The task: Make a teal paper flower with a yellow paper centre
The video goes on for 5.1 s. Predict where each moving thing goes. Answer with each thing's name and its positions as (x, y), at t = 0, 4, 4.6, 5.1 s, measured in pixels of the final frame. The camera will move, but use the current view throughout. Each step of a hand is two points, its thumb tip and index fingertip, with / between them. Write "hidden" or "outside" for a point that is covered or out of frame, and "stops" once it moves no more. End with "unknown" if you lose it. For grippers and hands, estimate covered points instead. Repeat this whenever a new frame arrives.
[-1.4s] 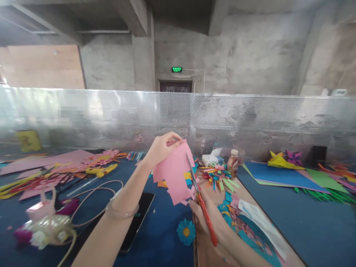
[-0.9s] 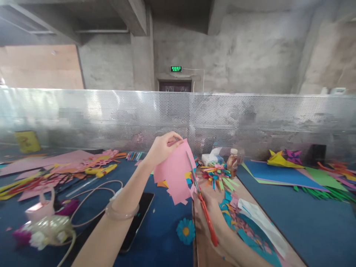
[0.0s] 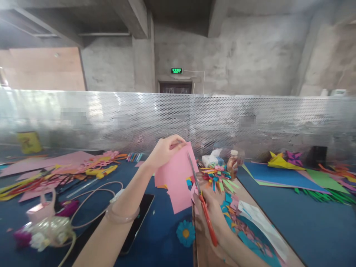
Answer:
red and yellow handled scissors: (200, 194) (304, 217) (284, 213) (284, 213)
notched pink paper sheet: (177, 177) (152, 235) stops
left hand: (185, 145)/(186, 145) (175, 204)/(178, 203) (186, 206)/(184, 203) (187, 205)/(185, 203)
right hand: (194, 193)/(195, 201) (303, 230)/(312, 237) (240, 213)/(238, 211) (208, 210)/(208, 207)

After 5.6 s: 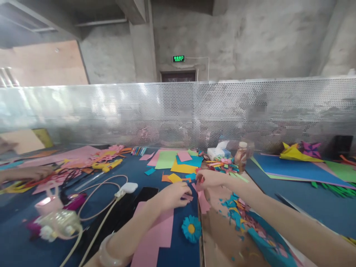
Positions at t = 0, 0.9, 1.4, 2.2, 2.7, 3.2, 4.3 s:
bunch of pink paper strips: (201, 196) (196, 190) (188, 190) (182, 197) (177, 196) (175, 198) (175, 199)
left hand: (188, 200)/(192, 197) (185, 176)/(188, 176) unknown
right hand: (195, 186)/(197, 184) (198, 184)/(200, 181) (186, 179)/(188, 172) (184, 170)/(180, 172) (201, 175)/(201, 173) unknown

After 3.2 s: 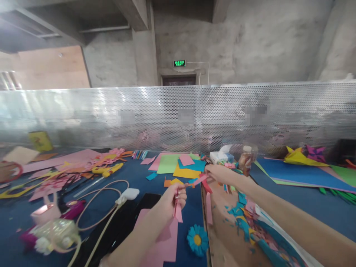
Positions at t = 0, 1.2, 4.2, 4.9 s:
notched pink paper sheet: (162, 242) (162, 242) outside (231, 205)
bunch of pink paper strips: (179, 206) (179, 207) (167, 225) (169, 222)
left hand: (185, 185)/(182, 184) (186, 187)/(187, 183) (175, 206)/(181, 192) (170, 190)/(180, 180)

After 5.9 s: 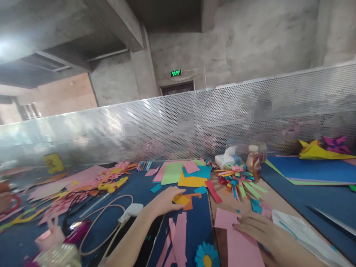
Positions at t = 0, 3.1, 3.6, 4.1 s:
red and yellow handled scissors: (335, 221) outside (321, 216) (247, 174)
red paper piece: (213, 191) (193, 161) (190, 159) (248, 204)
small yellow paper rectangle: (181, 200) (170, 183) stops
left hand: (184, 208)/(187, 191) (188, 156)/(188, 157) (182, 153)/(183, 154) (224, 178)/(232, 181)
right hand: (264, 239)/(235, 228) outside unknown

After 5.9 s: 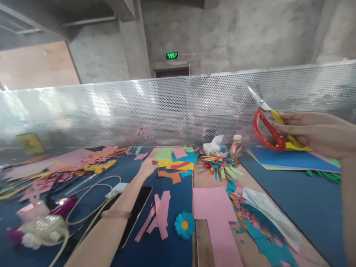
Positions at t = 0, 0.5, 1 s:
left hand: (160, 161)/(160, 160) (163, 167)/(163, 163) (164, 168)/(164, 164)

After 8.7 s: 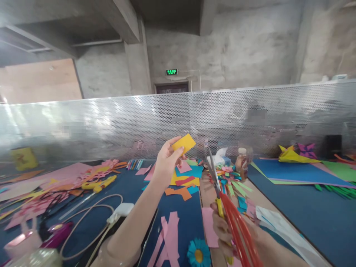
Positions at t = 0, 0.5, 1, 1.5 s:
red and yellow handled scissors: (221, 197) (232, 205) (227, 203) (228, 204)
small yellow paper rectangle: (184, 145) (192, 149) (211, 158) (219, 168)
left hand: (185, 147)/(180, 138) (191, 152)/(185, 146) (208, 161)/(209, 161) (216, 170)/(218, 170)
right hand: (235, 214)/(216, 212) (222, 215)/(211, 214) (222, 206)/(217, 204) (220, 219)/(225, 210)

